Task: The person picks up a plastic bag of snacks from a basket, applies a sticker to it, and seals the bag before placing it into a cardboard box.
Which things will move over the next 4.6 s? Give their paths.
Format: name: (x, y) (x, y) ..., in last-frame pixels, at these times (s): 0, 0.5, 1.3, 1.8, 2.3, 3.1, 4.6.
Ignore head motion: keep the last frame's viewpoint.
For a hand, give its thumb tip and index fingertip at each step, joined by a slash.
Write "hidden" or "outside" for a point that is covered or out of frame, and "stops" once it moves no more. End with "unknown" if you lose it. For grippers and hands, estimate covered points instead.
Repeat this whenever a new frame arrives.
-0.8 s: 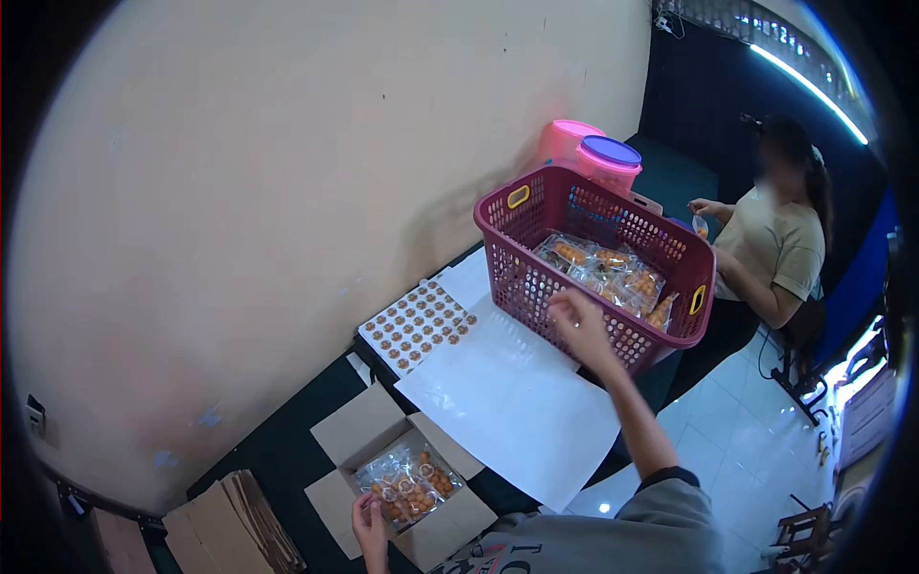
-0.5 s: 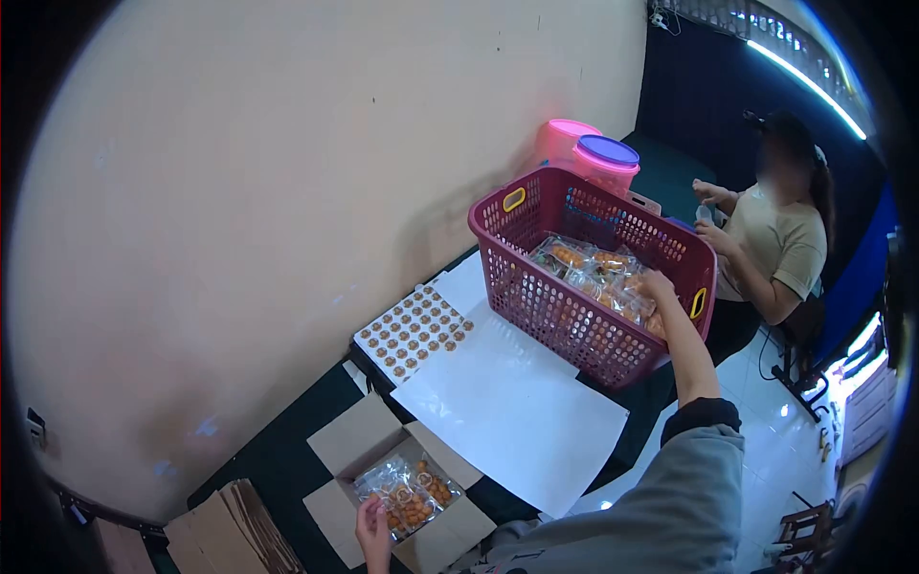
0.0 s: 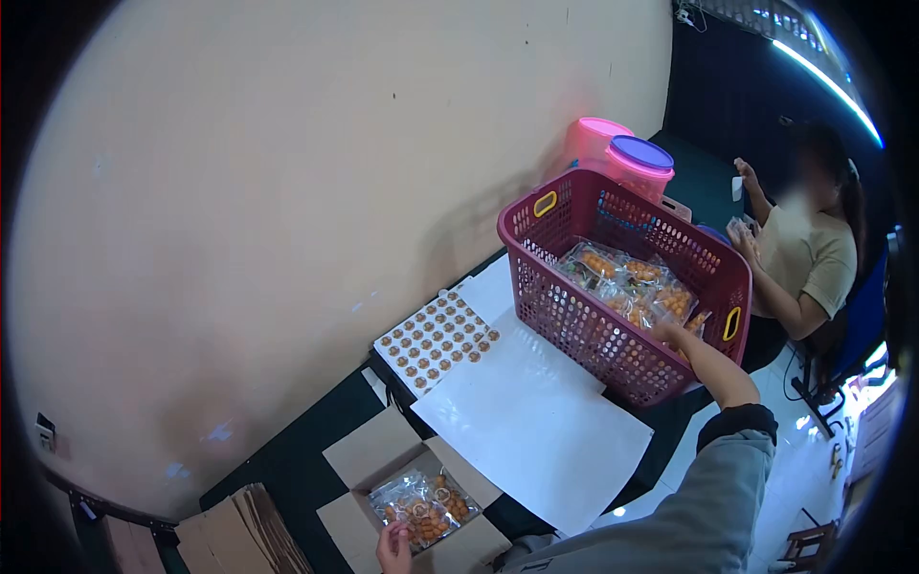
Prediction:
clear plastic bag of orange snacks: hidden (661, 313) (450, 481) (408, 523) (404, 532) (370, 517) (368, 509)
left hand: (403, 531)/(398, 521) (413, 524)/(411, 518) (447, 534)/(440, 515) (392, 546)/(396, 535) (384, 551)/(385, 543) (365, 530)/(368, 521) (372, 518)/(365, 508)
right hand: (642, 326)/(648, 305) (651, 295)/(673, 271) (472, 434)/(477, 438) (438, 497)/(455, 504) (439, 511)/(439, 514) (405, 545)/(407, 546) (476, 361)/(479, 349)

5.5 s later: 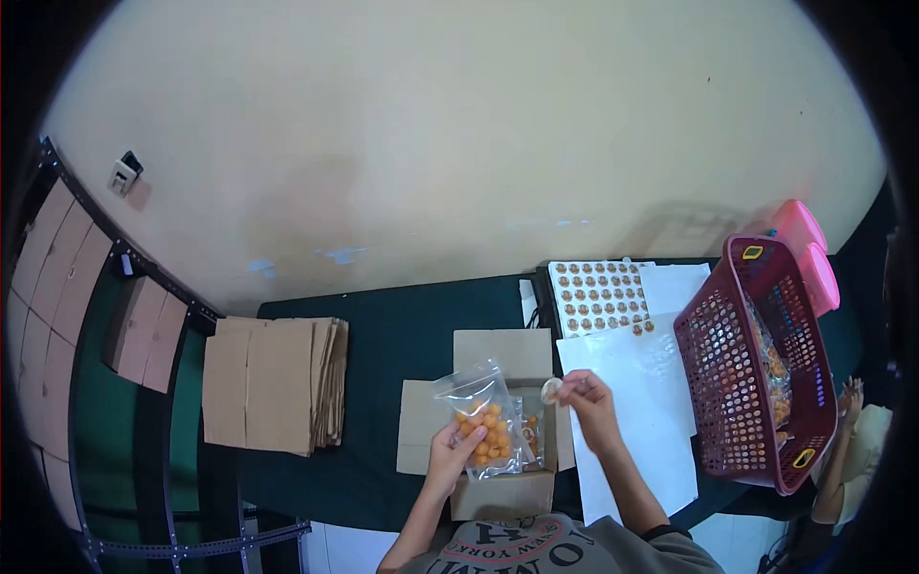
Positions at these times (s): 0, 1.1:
clear plastic bag of orange snacks: (481, 422) (492, 444)
round sticker: (551, 390) (500, 453)
left hand: (482, 430)/(482, 417) (495, 458)/(490, 433)
right hand: (563, 394)/(565, 383) (512, 455)/(525, 441)

